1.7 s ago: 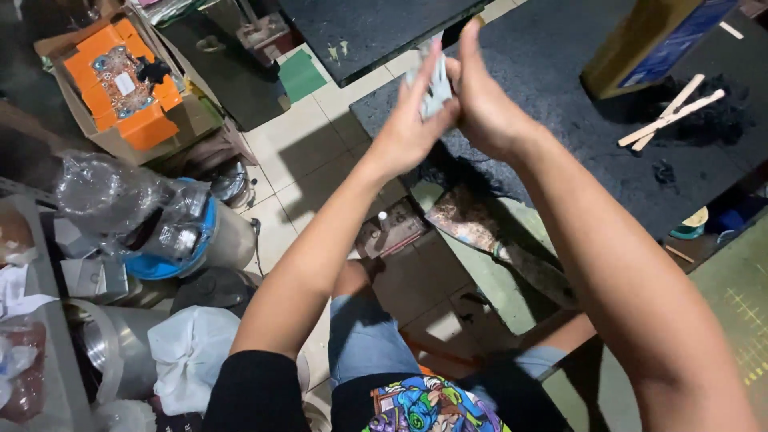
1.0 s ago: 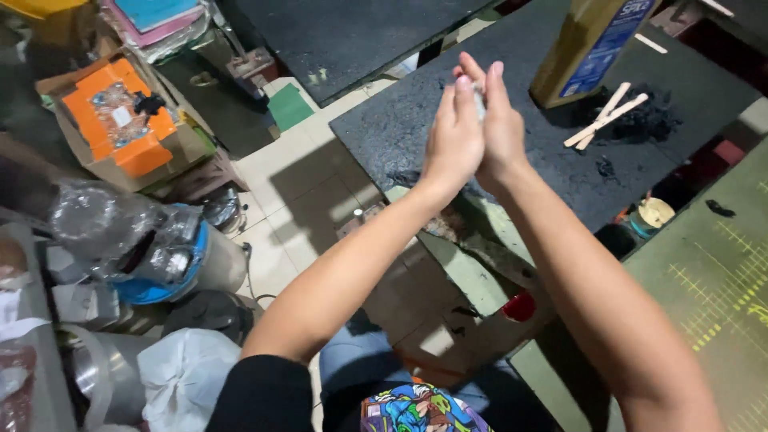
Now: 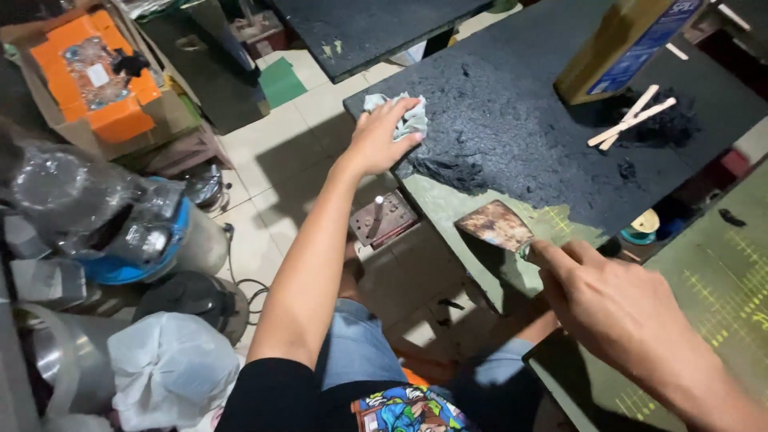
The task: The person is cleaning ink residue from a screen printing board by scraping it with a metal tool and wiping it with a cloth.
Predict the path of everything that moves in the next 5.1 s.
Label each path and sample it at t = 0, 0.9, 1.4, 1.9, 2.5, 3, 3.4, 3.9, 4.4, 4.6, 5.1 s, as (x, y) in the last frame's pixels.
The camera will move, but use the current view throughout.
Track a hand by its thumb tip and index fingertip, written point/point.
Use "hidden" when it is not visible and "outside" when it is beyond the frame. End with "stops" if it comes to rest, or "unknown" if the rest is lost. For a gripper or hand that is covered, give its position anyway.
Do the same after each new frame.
crumpled pale gray cloth: (402, 115) (534, 113) (518, 107) stops
rusty metal scraper: (514, 235) (500, 201) (516, 151) (540, 182) (452, 167) (475, 148) (500, 127) (481, 191) (440, 168) (442, 170) (468, 135)
left hand: (420, 135)/(421, 103) (548, 102)/(543, 80) (452, 187)/(453, 130) (407, 156)/(463, 143) (427, 148)/(451, 143) (436, 133)/(452, 140) (448, 165)/(434, 115) (431, 151)/(432, 141) (428, 143)/(426, 151) (431, 141)/(430, 146) (422, 104)/(426, 105)
right hand: (543, 274)/(546, 261) (527, 238)/(516, 203) (524, 161)/(518, 159) (595, 220)/(588, 197) (478, 191)/(494, 186) (495, 159)/(490, 152) (544, 124)/(538, 126) (524, 236)/(505, 206) (470, 196)/(457, 179) (473, 199)/(463, 179) (484, 145)/(482, 138)

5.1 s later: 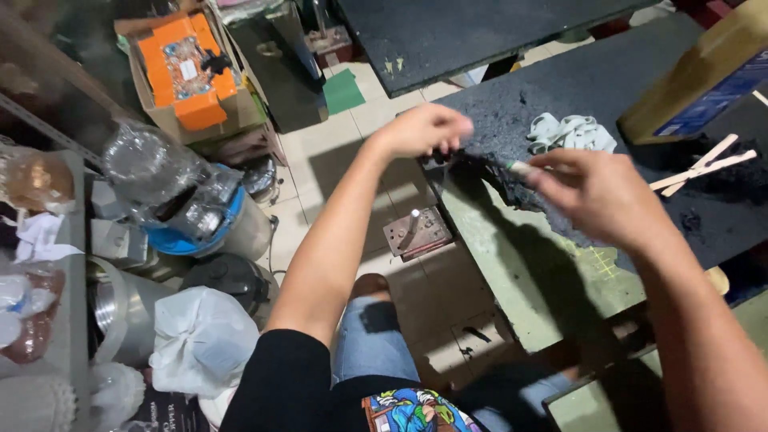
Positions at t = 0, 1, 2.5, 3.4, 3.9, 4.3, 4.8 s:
rusty metal scraper: (511, 166) (486, 203) (483, 192) (502, 158) (526, 166) (567, 242) (644, 255)
left hand: (469, 130)/(474, 130) (467, 157)/(483, 146) (471, 155)/(472, 157) (485, 133)/(480, 144) (495, 98)/(502, 133) (469, 190)/(483, 162) (530, 254)/(553, 230)
right hand: (525, 178)/(524, 170) (511, 247)/(518, 242) (516, 214)/(520, 215) (519, 171)/(521, 159) (553, 166)/(550, 167) (621, 276)/(608, 248) (681, 295)/(690, 265)

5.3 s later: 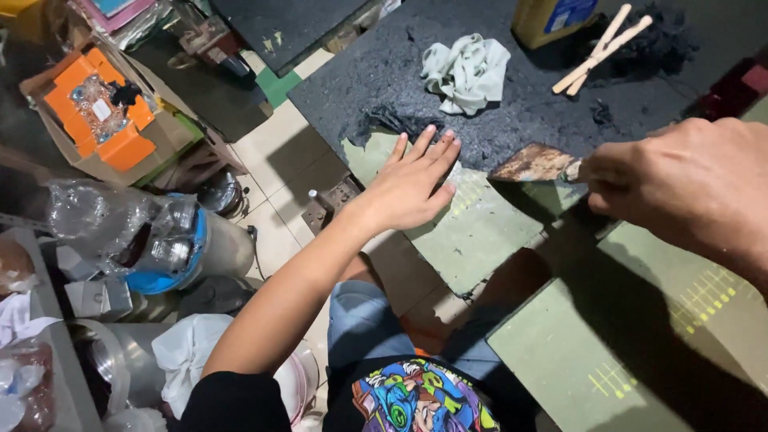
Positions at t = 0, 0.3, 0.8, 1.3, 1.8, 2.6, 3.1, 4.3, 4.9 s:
rusty metal scraper: (552, 167) (552, 171) (549, 179) (535, 162) (561, 180) (553, 176) (512, 135) (540, 159) (550, 145)
left hand: (454, 184)/(458, 140) (463, 198)/(487, 172) (468, 203)/(489, 174) (466, 198)/(481, 161) (462, 190)/(462, 134) (462, 197)/(465, 134) (459, 191)/(455, 125) (495, 166)/(509, 134) (486, 143)/(500, 121)
right hand: (585, 199)/(589, 168) (591, 203)/(594, 176) (584, 214)/(602, 213) (574, 205)/(571, 176) (604, 221)/(631, 213) (609, 201)/(629, 208) (548, 167)/(548, 149) (587, 177)/(613, 199) (599, 164)/(585, 143)

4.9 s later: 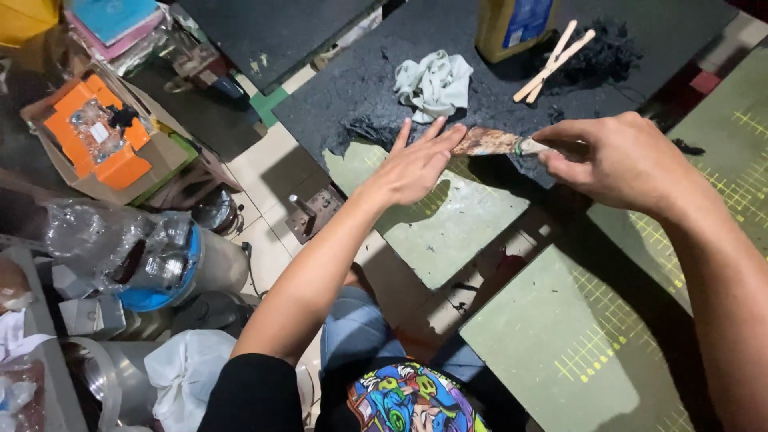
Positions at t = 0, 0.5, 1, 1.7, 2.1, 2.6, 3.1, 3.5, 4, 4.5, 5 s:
crumpled pale gray cloth: (433, 84) (433, 84) (433, 84) (433, 84) (433, 84) (433, 84) (433, 84) (433, 84) (433, 84) (447, 34) (443, 46)
rusty metal scraper: (504, 144) (537, 119) (495, 155) (500, 133) (493, 146) (497, 161) (491, 137) (499, 121) (543, 134) (544, 164) (516, 166)
left hand: (449, 145)/(464, 125) (443, 150)/(442, 107) (454, 148)/(465, 127) (445, 121)/(462, 118) (441, 159)/(453, 115) (453, 140)/(458, 133) (451, 133)/(457, 122) (447, 109)/(426, 133) (444, 100)/(426, 50) (449, 71)/(442, 22) (471, 148)/(465, 120)
right hand: (546, 159)/(536, 141) (587, 137)/(591, 124) (522, 174)/(542, 177) (534, 137)/(534, 132) (524, 152)/(533, 141) (520, 188)/(532, 172) (517, 163)/(513, 126) (521, 137)/(516, 120) (578, 172)/(587, 127) (595, 192)/(595, 164) (562, 187)/(552, 161)

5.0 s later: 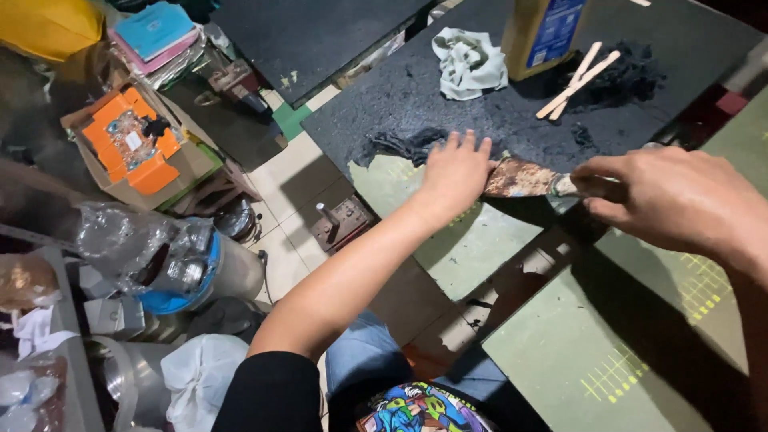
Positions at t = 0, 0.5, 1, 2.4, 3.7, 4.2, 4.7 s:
rusty metal scraper: (540, 181) (510, 167) (493, 149) (499, 184) (517, 128) (542, 148) (462, 149)
left hand: (494, 163)/(487, 136) (459, 117)/(460, 131) (471, 124)/(466, 137) (461, 153)/(443, 152) (440, 72)/(417, 96) (459, 144)/(443, 138) (452, 140)/(451, 133)
right hand: (587, 203)/(577, 177) (536, 199)/(552, 185) (527, 156)/(538, 166) (544, 190)/(559, 214) (550, 137)/(540, 142) (578, 159)/(580, 144) (490, 167)/(493, 176)

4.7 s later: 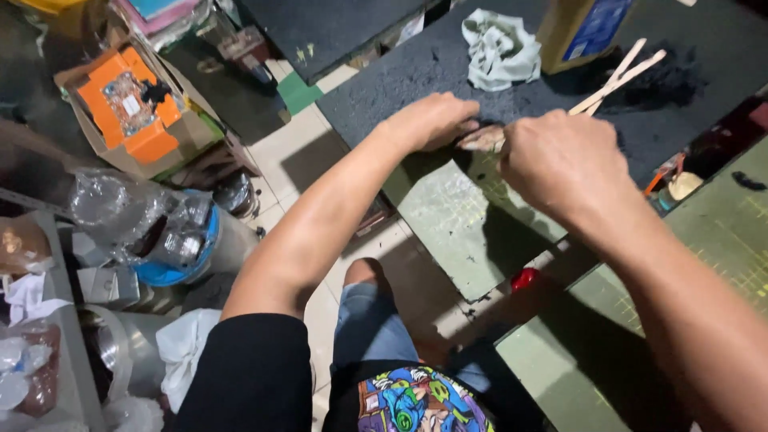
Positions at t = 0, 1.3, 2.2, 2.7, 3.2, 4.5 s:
rusty metal scraper: (490, 140) (558, 109) (481, 119) (513, 112) (591, 87) (489, 106)
left hand: (474, 128)/(473, 121) (471, 127)/(465, 109) (464, 101)/(445, 109) (450, 46)/(443, 47) (457, 121)/(448, 103) (449, 76)/(444, 39)
right hand: (518, 162)/(519, 171) (609, 112)/(599, 119) (498, 131)/(501, 124) (551, 119)/(538, 129) (614, 86)/(615, 82) (512, 107)/(509, 115)

